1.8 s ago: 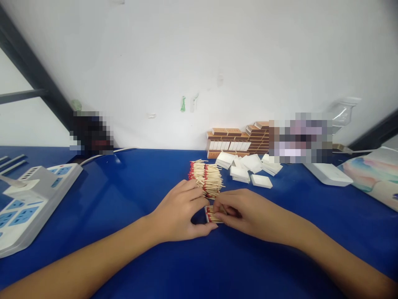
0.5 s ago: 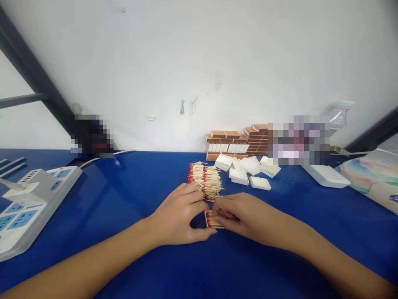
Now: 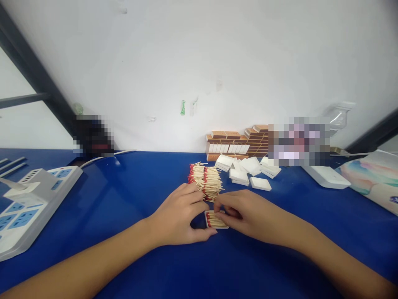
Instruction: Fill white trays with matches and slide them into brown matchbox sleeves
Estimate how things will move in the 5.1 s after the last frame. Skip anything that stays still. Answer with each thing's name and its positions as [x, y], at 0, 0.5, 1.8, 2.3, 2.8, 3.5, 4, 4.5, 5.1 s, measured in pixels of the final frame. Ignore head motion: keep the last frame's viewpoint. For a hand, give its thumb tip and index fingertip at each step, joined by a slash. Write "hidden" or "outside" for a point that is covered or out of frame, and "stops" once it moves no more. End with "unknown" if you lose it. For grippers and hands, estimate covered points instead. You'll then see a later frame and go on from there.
right hand: [221, 214]/[223, 219] [221, 204]/[225, 210] [222, 198]/[223, 200] [222, 195]/[225, 199] [221, 204]/[225, 210] [218, 211]/[225, 217] [221, 197]/[228, 199] [219, 204]/[223, 207] [229, 189]/[233, 193]

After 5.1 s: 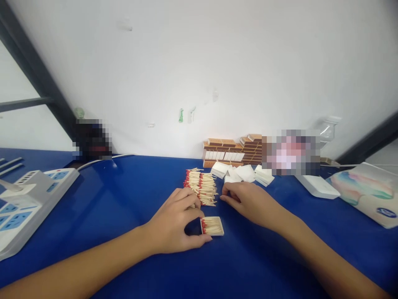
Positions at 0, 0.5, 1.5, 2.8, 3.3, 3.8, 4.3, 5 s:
white tray filled with matches: [212, 226] [212, 227] [211, 224] [207, 212] [206, 216] [209, 220] [208, 220] [208, 225]
left hand: [212, 241]/[205, 222] [210, 235]/[208, 219] [211, 236]/[205, 218] [208, 221]/[200, 208] [209, 224]/[203, 212] [210, 229]/[204, 215] [210, 230]/[203, 215] [212, 235]/[205, 220]
right hand: [224, 198]/[228, 202] [214, 207]/[222, 211] [217, 206]/[222, 208] [224, 195]/[228, 202] [212, 214]/[212, 220] [215, 213]/[219, 217] [217, 214]/[221, 219] [209, 226]/[218, 231]

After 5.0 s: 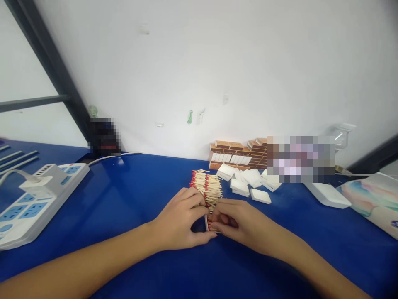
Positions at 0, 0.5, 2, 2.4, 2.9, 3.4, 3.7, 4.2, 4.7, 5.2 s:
white tray filled with matches: [213, 223] [216, 225] [213, 218] [215, 223] [215, 221] [214, 222] [215, 221] [213, 209] [212, 203] [214, 205]
left hand: [217, 232]/[210, 217] [214, 235]/[208, 218] [214, 229]/[206, 216] [216, 231]/[207, 217] [216, 232]/[210, 216] [216, 231]/[209, 217] [216, 230]/[209, 216] [214, 218]/[208, 205] [214, 211]/[207, 199] [214, 216]/[210, 200]
right hand: [214, 223]/[224, 228] [223, 201]/[227, 207] [221, 208]/[225, 212] [218, 216]/[219, 220] [227, 203]/[227, 204] [229, 206]/[230, 210] [227, 202]/[229, 207] [225, 190]/[219, 189] [217, 194]/[216, 198] [216, 197]/[215, 195]

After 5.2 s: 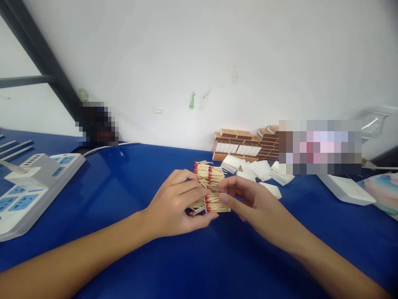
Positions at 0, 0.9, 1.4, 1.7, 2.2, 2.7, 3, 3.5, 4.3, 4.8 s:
white tray filled with matches: [217, 203] [221, 232] [214, 211] [215, 210] [215, 208] [214, 203] [215, 204] [223, 226] [223, 223] [223, 236]
small bunch of matches: hidden [216, 206] [229, 197] [216, 206] [215, 206] [214, 201] hidden hidden hidden hidden
left hand: [216, 214]/[213, 196] [223, 245]/[217, 224] [216, 222]/[209, 206] [218, 222]/[211, 205] [219, 219]/[213, 203] [217, 213]/[212, 196] [218, 213]/[214, 195] [227, 243]/[220, 220] [224, 237]/[214, 218] [223, 250]/[213, 228]
right hand: [219, 193]/[218, 191] [224, 204]/[228, 209] [238, 195]/[242, 200] [226, 208]/[227, 213] [224, 208]/[224, 212] [225, 203]/[226, 208] [225, 203]/[225, 209] [237, 180]/[241, 186] [234, 180]/[240, 186] [228, 195]/[229, 197]

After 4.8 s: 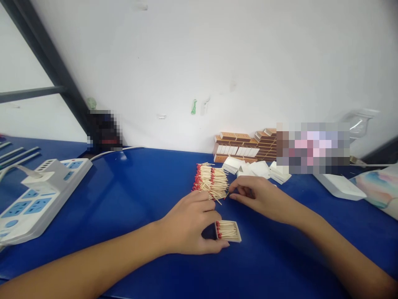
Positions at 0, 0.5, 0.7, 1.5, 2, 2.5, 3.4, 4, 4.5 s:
white tray filled with matches: [228, 231] [220, 209] [218, 211] [223, 210] [214, 187] [212, 183] [213, 186] [212, 178] [210, 189]
brown matchbox sleeve: [271, 130] [271, 130] [271, 130] [271, 130] [265, 133] [230, 173] [230, 176] [231, 173] [211, 189]
left hand: [229, 244]/[219, 224] [222, 218]/[214, 205] [223, 220]/[215, 209] [224, 220]/[217, 205] [217, 195]/[209, 183] [213, 192]/[206, 181] [216, 195]/[207, 182] [213, 187]/[206, 173] [220, 208]/[209, 180]
right hand: [231, 193]/[232, 195] [229, 197]/[235, 204] [224, 208]/[228, 213] [284, 130]/[286, 135] [254, 137]/[264, 137] [228, 173]/[224, 174] [223, 179]/[222, 169] [229, 176]/[224, 167] [218, 192]/[208, 173]

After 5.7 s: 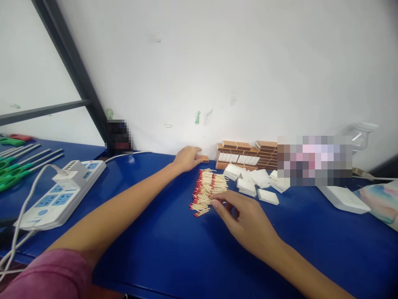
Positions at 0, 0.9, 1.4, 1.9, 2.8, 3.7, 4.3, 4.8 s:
brown matchbox sleeve: [202, 158] [210, 159] stops
white tray: hidden [241, 173] [210, 226] [216, 228] [216, 225] [210, 197] stops
small bunch of matches: hidden hidden hidden hidden hidden [218, 185] [212, 195] [212, 197]
left hand: [201, 161]/[201, 155] [195, 183]/[197, 180] [214, 237]/[206, 215] [215, 239]/[215, 212] [215, 234]/[207, 217] [207, 205]/[205, 190] stops
right hand: [215, 201]/[211, 203] [238, 171]/[238, 174] [223, 235]/[227, 240] [223, 197]/[221, 194] [222, 192]/[224, 196] [227, 185]/[225, 186] [217, 197]/[213, 197] [217, 200]/[212, 194]

